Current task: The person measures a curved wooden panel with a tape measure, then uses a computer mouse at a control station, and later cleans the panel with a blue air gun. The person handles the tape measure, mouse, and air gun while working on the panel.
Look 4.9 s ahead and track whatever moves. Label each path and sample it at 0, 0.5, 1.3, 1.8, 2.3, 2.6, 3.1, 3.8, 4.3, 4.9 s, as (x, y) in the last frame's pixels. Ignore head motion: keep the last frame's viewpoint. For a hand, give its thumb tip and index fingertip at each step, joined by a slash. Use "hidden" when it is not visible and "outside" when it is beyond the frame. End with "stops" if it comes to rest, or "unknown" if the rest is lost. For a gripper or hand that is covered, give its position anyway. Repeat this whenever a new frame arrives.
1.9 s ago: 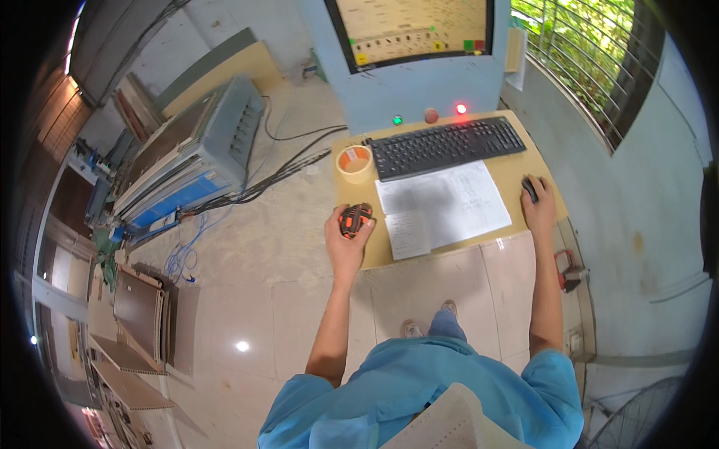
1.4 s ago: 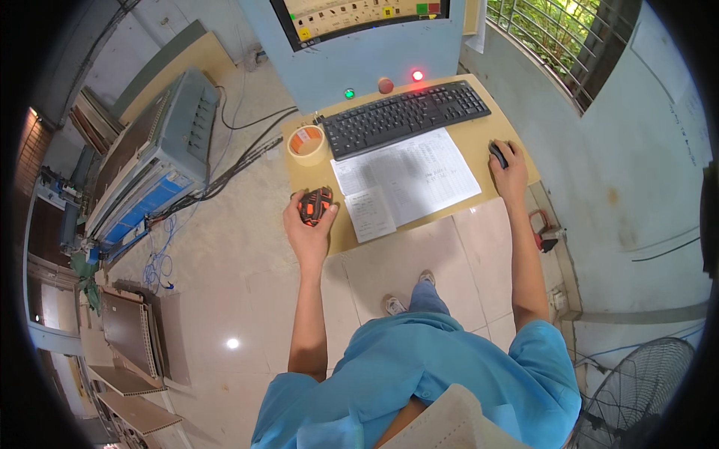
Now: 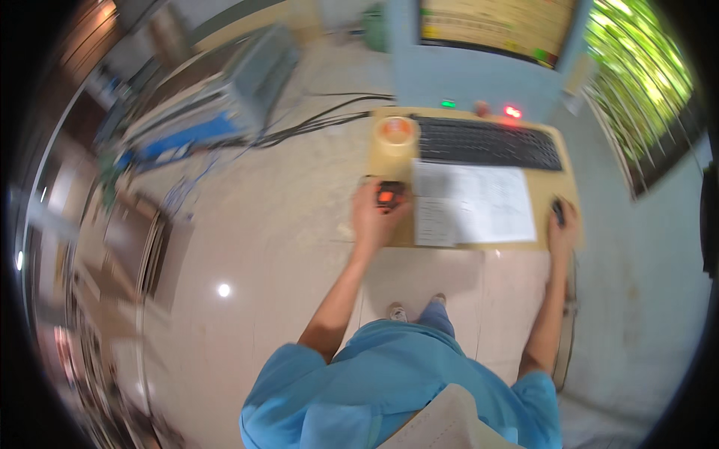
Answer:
black computer mouse: (558, 212) (564, 207) (552, 212) (553, 211) (548, 210) (547, 209) (542, 210) (541, 207) stops

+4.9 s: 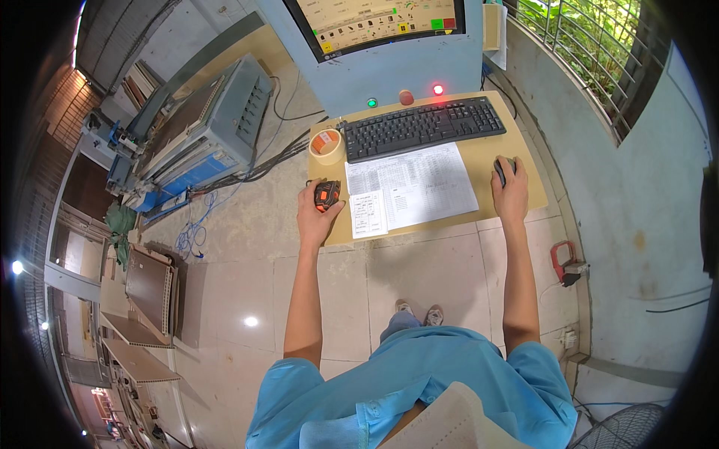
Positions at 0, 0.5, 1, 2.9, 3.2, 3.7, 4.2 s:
orange and black tape measure: (326, 195) (327, 195) (332, 192) (341, 193) (335, 191) (280, 239) (364, 311)
left hand: (341, 205)/(319, 181) (342, 204)/(320, 181) (347, 202)/(321, 179) (354, 206)/(328, 182) (348, 200)/(322, 180) (281, 244)/(281, 237) (358, 300)/(363, 298)

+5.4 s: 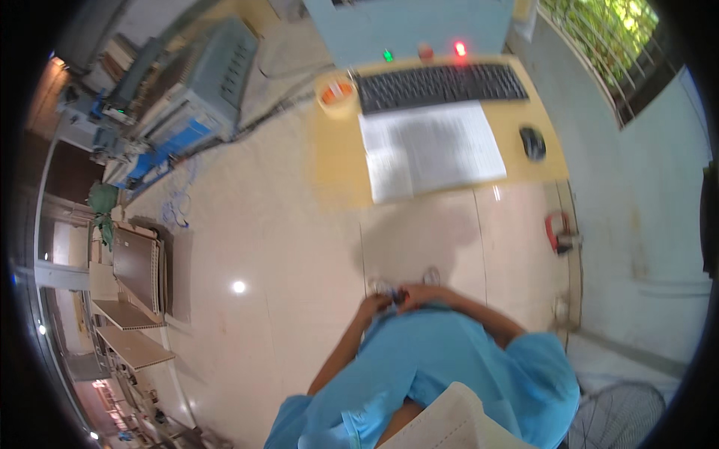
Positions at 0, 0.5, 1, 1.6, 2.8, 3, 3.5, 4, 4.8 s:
orange and black tape measure: (398, 299) (410, 298) (390, 282) (316, 262) (212, 210) (208, 203) (195, 190) (190, 191) (183, 181)
left hand: (390, 297)/(391, 300) (354, 292)/(357, 295) (276, 322)/(278, 322) (254, 317)/(255, 315) (169, 275)/(170, 274) (166, 261)/(166, 260) (172, 233)/(174, 234) (168, 223)/(169, 224) (165, 207)/(166, 209)
right hand: (398, 315)/(397, 300) (396, 303)/(393, 296) (375, 291)/(379, 287) (306, 273)/(310, 266) (205, 217)/(211, 218) (204, 209)/(210, 210) (188, 189)/(193, 190) (189, 191)/(194, 193) (182, 181)/(186, 182)

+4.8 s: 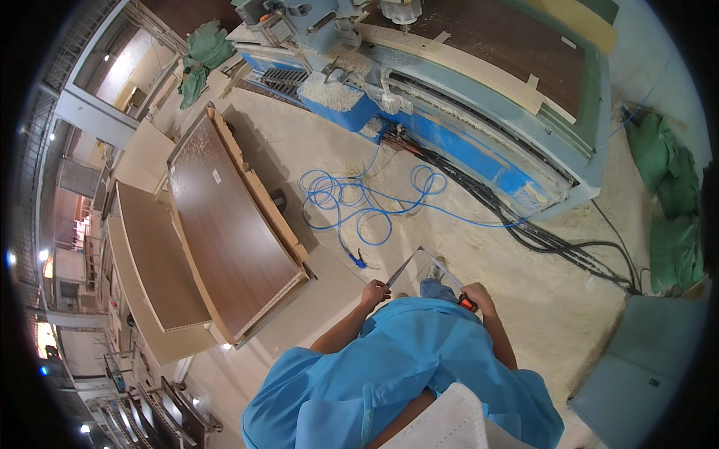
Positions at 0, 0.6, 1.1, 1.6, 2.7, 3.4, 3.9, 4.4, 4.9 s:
orange and black tape measure: (469, 302) (473, 292) (478, 285) (475, 284) (475, 287) (478, 288) (477, 282) (457, 210) (439, 101)
left hand: (386, 284)/(384, 284) (389, 272)/(385, 272) (388, 251)/(384, 251) (387, 266)/(384, 267) (390, 269)/(387, 270) (392, 265)/(388, 267) (389, 259)/(385, 260) (376, 190)/(374, 191) (366, 72)/(365, 72)
right hand: (461, 290)/(463, 295) (465, 284)/(469, 286) (466, 281)/(471, 285) (465, 278)/(470, 285) (466, 279)/(468, 287) (464, 284)/(470, 289) (466, 275)/(470, 280) (452, 194)/(454, 203) (440, 87)/(444, 98)

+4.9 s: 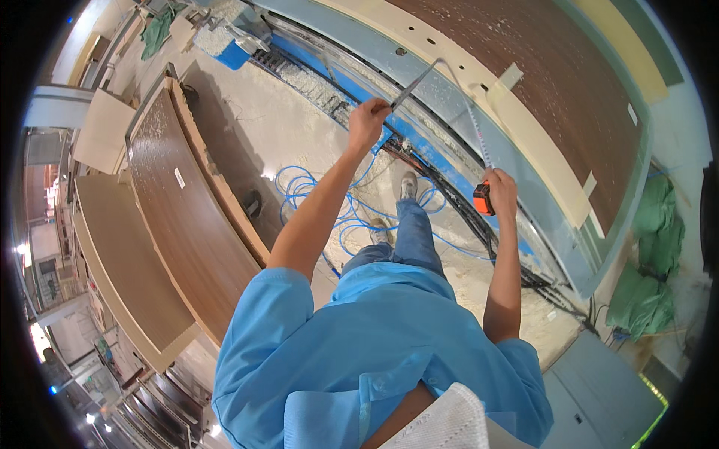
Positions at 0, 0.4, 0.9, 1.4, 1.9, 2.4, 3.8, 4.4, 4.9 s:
orange and black tape measure: (484, 200) (512, 128) (512, 98) (503, 92) stops
left hand: (389, 110)/(386, 107) (425, 51)/(425, 51) (398, 40)/(396, 40) (396, 49)/(393, 48) stops
right hand: (490, 170)/(488, 181) (514, 106)/(511, 118) (511, 90)/(511, 102) (503, 85)/(504, 97) stops

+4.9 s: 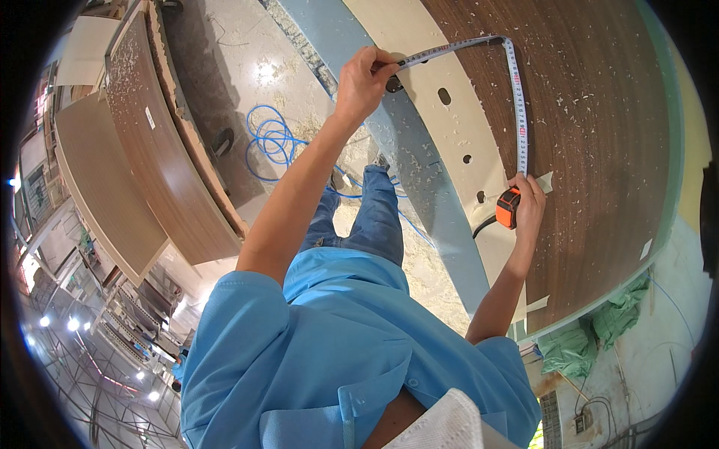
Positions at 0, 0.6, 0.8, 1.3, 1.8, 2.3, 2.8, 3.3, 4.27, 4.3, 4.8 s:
orange and black tape measure: (509, 208) (509, 207) (509, 208) (509, 207) (506, 207) (447, 287) (390, 277) (373, 270) (363, 267) stops
left hand: (394, 67)/(387, 63) (395, 68)/(388, 62) (394, 67)/(388, 62) (394, 67)/(387, 62) (393, 63)/(387, 58) (427, 50)/(431, 47) (431, 53)/(439, 55) stops
right hand: (521, 176)/(513, 187) (521, 175)/(514, 187) (521, 175)/(514, 187) (521, 176)/(514, 187) (519, 176)/(512, 185) (462, 261)/(453, 265) (416, 263)/(405, 263) (403, 259)/(391, 259) (393, 257)/(381, 256) stops

